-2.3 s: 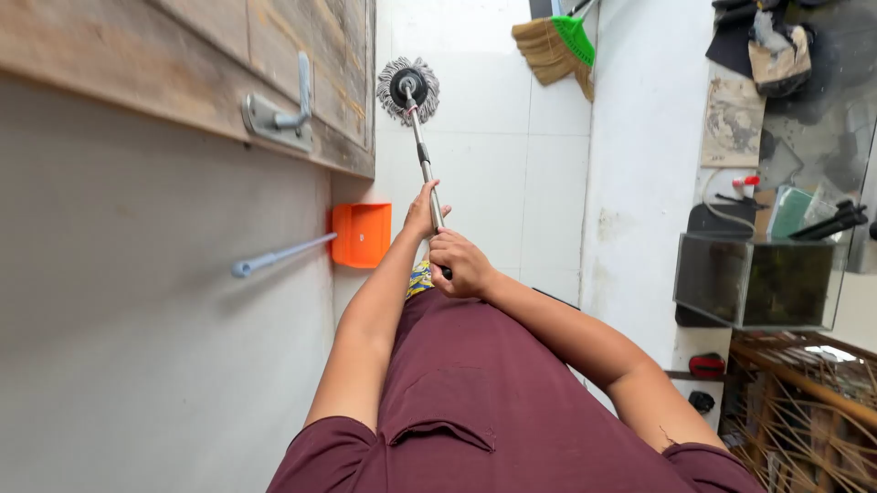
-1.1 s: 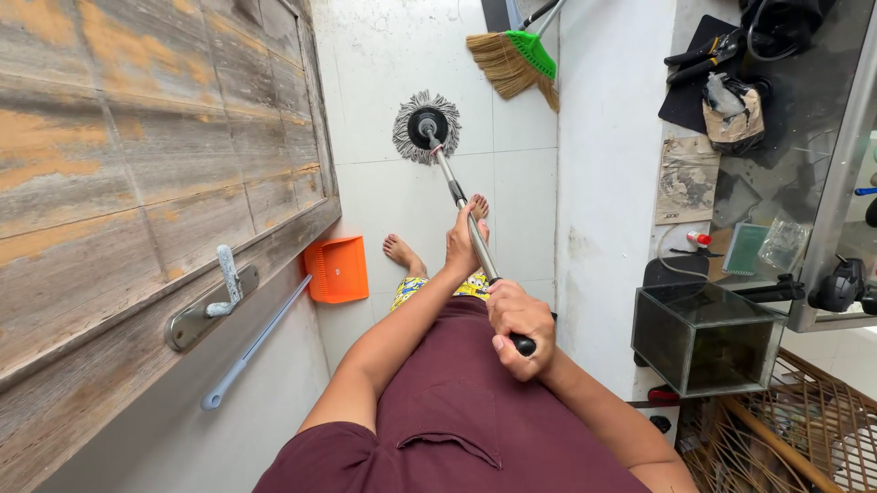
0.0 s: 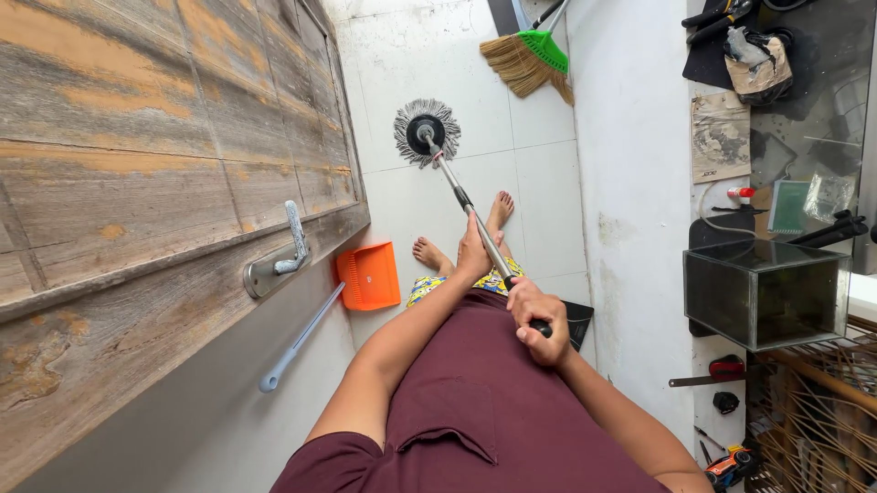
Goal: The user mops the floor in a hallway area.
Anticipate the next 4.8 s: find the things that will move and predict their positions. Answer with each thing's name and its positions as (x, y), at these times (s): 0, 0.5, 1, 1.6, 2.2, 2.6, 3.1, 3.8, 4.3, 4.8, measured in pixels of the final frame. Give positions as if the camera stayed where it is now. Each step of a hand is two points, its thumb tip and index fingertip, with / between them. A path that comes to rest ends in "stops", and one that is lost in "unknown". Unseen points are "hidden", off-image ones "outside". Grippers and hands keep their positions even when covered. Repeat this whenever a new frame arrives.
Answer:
spin mop with metal handle: (428, 137) (406, 51) (508, 181) (501, 47) (548, 93) (659, 48) outside outside outside (666, 18)
green straw broom and floor squeegee: (534, 55) (534, 55) (534, 55) (534, 55) (534, 55) (534, 55) (534, 55) (534, 55) (553, 55) (542, 61)
left hand: (504, 235)/(468, 208) (429, 197)/(406, 168) (560, 254)/(542, 230) (521, 171)/(506, 133) (563, 172)/(554, 165) (624, 156)/(626, 143) (601, 53)/(590, 25) outside outside outside
right hand: (527, 324)/(536, 323) (440, 204)/(447, 206) (614, 359)/(623, 361) (566, 208)/(571, 214) (663, 216)/(667, 229) (770, 162)/(774, 177) (858, 44)/(847, 60) outside (698, 11)/(664, 28) (718, 133)/(709, 130)

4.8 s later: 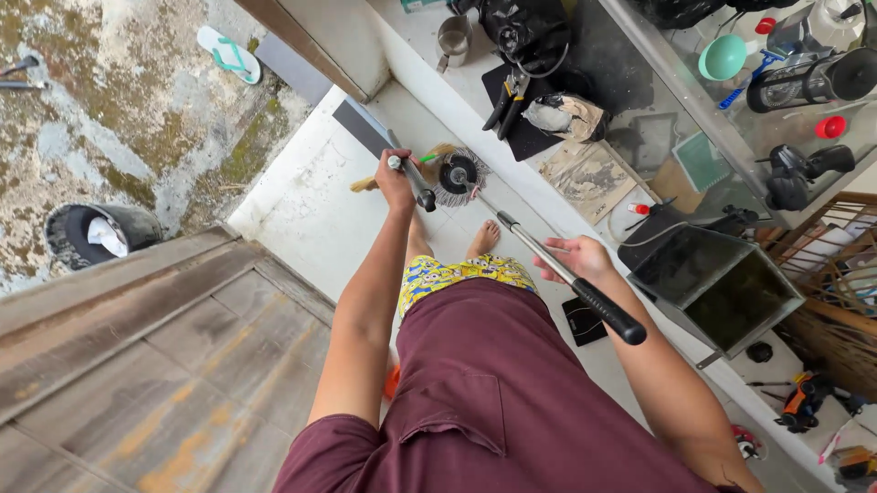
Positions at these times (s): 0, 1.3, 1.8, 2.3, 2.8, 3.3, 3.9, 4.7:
spin mop with metal handle: (460, 177) (394, 133) (476, 185) (469, 186) (454, 181) (460, 185) (460, 220) (575, 354)
green straw broom and floor squeegee: (415, 162) (365, 209) (403, 163) (426, 143) (426, 138) (408, 136) stops
left hand: (413, 155)/(404, 154) (383, 202)/(375, 204) (430, 146)/(420, 142) (425, 78)/(405, 72) (442, 74)/(376, 18) (464, 126)/(435, 78) (523, 313)/(514, 278) (581, 364)/(584, 354)
right hand: (565, 243)/(556, 244) (494, 218)/(491, 197) (570, 307)/(569, 285) (533, 312)/(538, 286) (509, 315)/(512, 288) (511, 315)/(515, 284) (547, 332)/(538, 302) outside

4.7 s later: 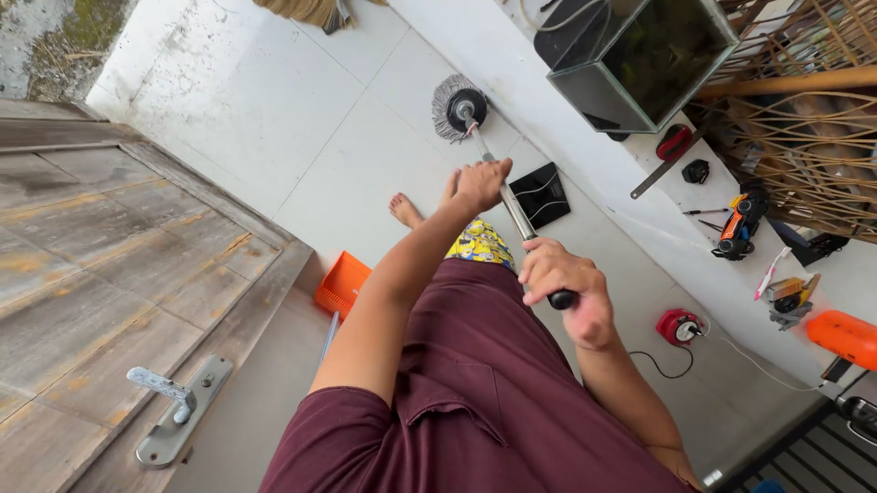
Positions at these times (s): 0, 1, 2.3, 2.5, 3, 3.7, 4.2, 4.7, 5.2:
spin mop with metal handle: (467, 112) (584, 232) (499, 294) (447, 305) (336, 449) outside (308, 472) (302, 490) (261, 395)
wooden door with metal lever handle: (123, 294) (123, 294) (123, 294) (123, 294) (123, 294) (218, 306) (218, 233) (227, 155) (153, 70)
left hand: (499, 187)/(501, 173) (592, 259)/(591, 253) (551, 276)/(546, 271) (506, 276)/(501, 271) (305, 348)/(278, 364) (225, 342)/(207, 371) (260, 285)/(243, 304) (282, 236)/(251, 249) (377, 320)/(342, 319)
right hand: (585, 306)/(525, 299) (682, 382)/(696, 397) (640, 444)/(659, 450) (605, 447)/(624, 448) (477, 470)/(494, 471) outside/(343, 491) (373, 447)/(401, 434) (395, 482)/(420, 466) outside

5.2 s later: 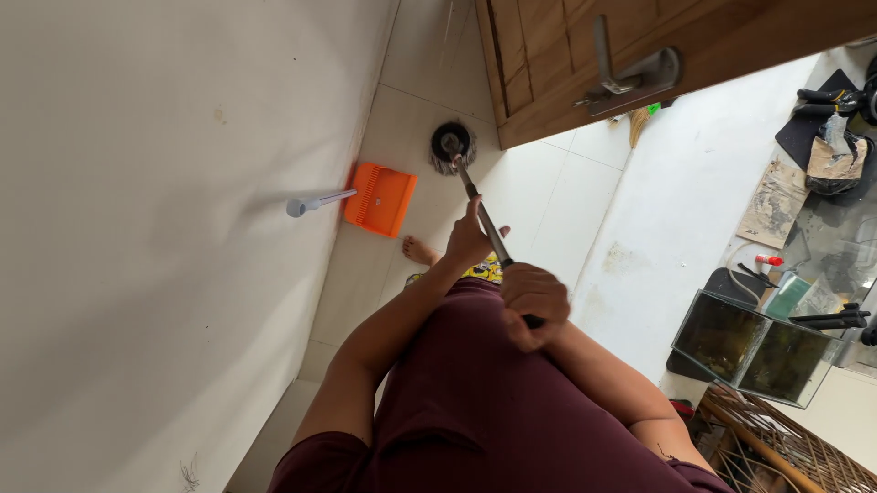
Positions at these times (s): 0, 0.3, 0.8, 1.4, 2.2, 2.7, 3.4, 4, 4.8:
spin mop with metal handle: (452, 147) (445, 99) outside outside (397, 4) (375, 92) outside outside (461, 80)
left hand: (506, 233)/(482, 199) (496, 194)/(494, 184) (486, 116)/(471, 80) (491, 126)/(488, 118) (501, 135)/(493, 138) (473, 188)/(461, 191) (490, 100)/(487, 96) (480, 86)/(479, 42) (481, 190)/(479, 171)
right hand: (512, 311)/(521, 319) (509, 279)/(523, 285) (494, 108)/(501, 116) (499, 147)/(509, 158) (511, 170)/(528, 177) (491, 254)/(515, 248) (527, 112)/(548, 110) (498, 74)/(508, 83) (483, 267)/(491, 276)

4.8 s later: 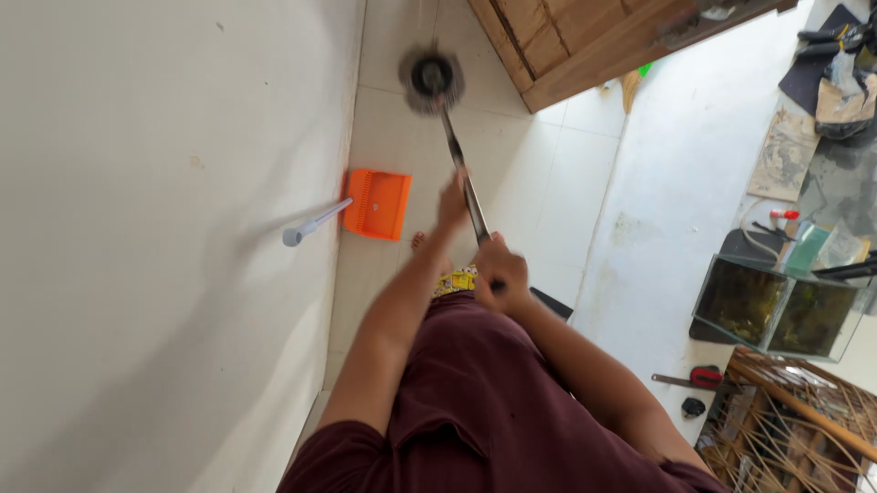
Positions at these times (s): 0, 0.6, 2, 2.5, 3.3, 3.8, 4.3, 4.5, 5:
spin mop with metal handle: (433, 79) (485, 92) outside (706, 172) (653, 142) (617, 192) (589, 241) (566, 248) (463, 273)
wooden door with metal lever handle: (582, 34) (582, 34) (582, 34) (582, 34) outside (535, 31) (448, 79) (429, 92) (385, 141)
left hand: (472, 186)/(467, 167) (520, 214)/(496, 174) (551, 146)/(568, 119) (647, 178)/(654, 161) (653, 72)/(675, 17) (566, 124)/(566, 60) (475, 126)/(458, 77) (444, 157)/(422, 111) (304, 241)/(277, 222)
right hand: (481, 273)/(491, 282) (541, 253)/(551, 260) (632, 163)/(628, 170) (772, 247)/(756, 265) (707, 82)/(695, 107) (644, 219)/(650, 232) (587, 288)/(602, 301) (561, 292)/(576, 306) (496, 317)/(503, 324)

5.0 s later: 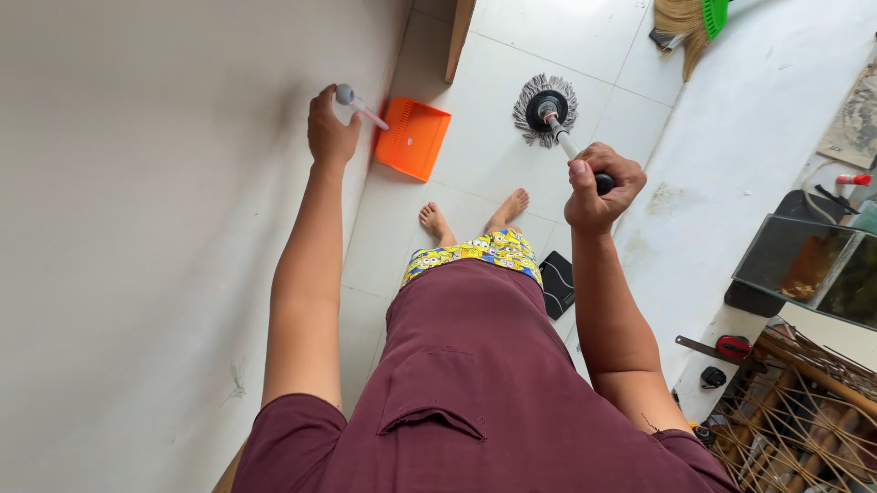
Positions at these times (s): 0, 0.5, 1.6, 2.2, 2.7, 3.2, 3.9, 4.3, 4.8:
spin mop with metal handle: (548, 112) (487, 128) (278, 349) (316, 300) (353, 231) (346, 316) (418, 330) (446, 309) (453, 261)
orange dustpan with long pale blue handle: (411, 138) (406, 138) (370, 269) (390, 247) (378, 224) (379, 252) (392, 217) (428, 153) (412, 166)
left hand: (356, 116)/(333, 88) (363, 131)/(358, 127) (316, 310)/(312, 309) (347, 280)/(341, 276) (344, 275)/(341, 273) (340, 271)/(338, 269) (346, 216)/(344, 218) (381, 150)/(376, 152) (354, 124)/(350, 121)
right hand: (578, 163)/(579, 180) (538, 165)/(541, 182) (319, 442)/(328, 442) (328, 456)/(334, 451) (341, 329)/(351, 330) (382, 412)/(391, 418) (488, 442)/(502, 450) (477, 436)/(489, 449) (424, 409)/(433, 417)

